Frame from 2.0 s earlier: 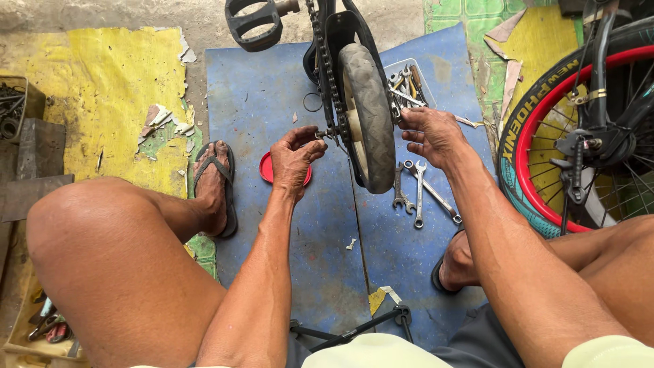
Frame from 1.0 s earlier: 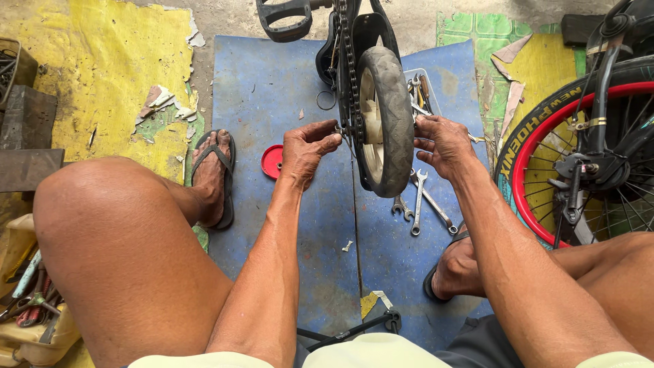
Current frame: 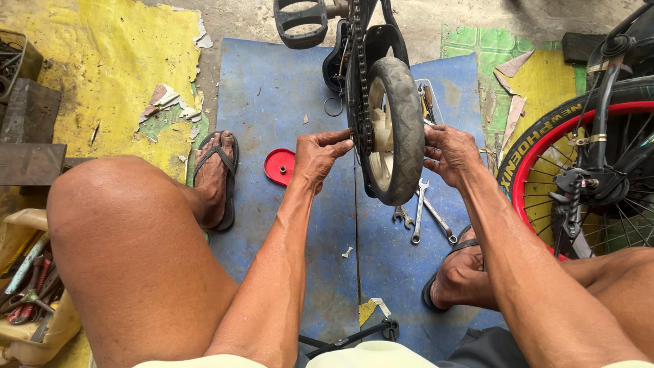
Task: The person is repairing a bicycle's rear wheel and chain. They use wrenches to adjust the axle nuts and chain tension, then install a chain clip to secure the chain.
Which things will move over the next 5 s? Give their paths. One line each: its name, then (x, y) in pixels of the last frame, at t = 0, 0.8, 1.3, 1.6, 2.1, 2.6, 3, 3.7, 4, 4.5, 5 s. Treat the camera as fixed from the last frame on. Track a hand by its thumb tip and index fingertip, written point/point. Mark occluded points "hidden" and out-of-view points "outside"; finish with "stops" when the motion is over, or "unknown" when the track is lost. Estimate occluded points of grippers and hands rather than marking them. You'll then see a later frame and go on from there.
left hand: (351, 146)/(349, 131) (356, 143)/(354, 130) (355, 140)/(355, 128) (351, 140)/(352, 130) (342, 130)/(347, 133) (348, 127)/(351, 135) (351, 126)/(351, 135) (354, 135)/(355, 139) stops
right hand: (422, 130)/(422, 129) (429, 129)/(426, 126) (431, 131)/(426, 127) (432, 132)/(427, 127) (427, 129)/(424, 127) (428, 129)/(425, 127) (427, 129)/(424, 127) (427, 129)/(424, 127) (426, 130)/(425, 127) (427, 130)/(424, 128) (373, 141)/(435, 87)

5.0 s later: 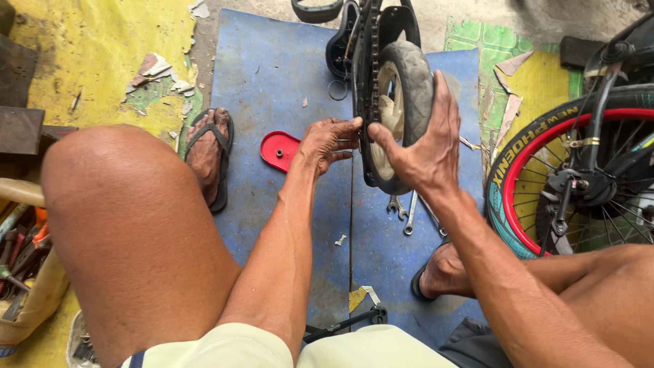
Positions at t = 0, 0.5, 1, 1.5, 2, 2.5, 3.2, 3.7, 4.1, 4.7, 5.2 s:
small metal axle nut: (279, 153) (279, 153) (279, 153) (279, 153) hidden hidden hidden hidden (346, 127) stops
left hand: (358, 121)/(354, 129) (344, 116)/(354, 128) (342, 119)/(354, 129) (333, 130)/(339, 136) (285, 153)/(282, 142) (303, 123)/(301, 125) (329, 118)/(321, 121) (335, 119)/(331, 122) (335, 113)/(332, 118) (334, 117)/(332, 118) (338, 127)/(334, 115)
right hand: (380, 129)/(447, 78) (383, 132)/(446, 80) (362, 115)/(362, 105) (352, 124)/(358, 119) (345, 123)/(346, 122) (345, 120)/(347, 120) (341, 121)/(342, 114) (346, 126)/(344, 113) (418, 104)/(440, 83) (403, 116)/(417, 105) (406, 114)/(414, 115)

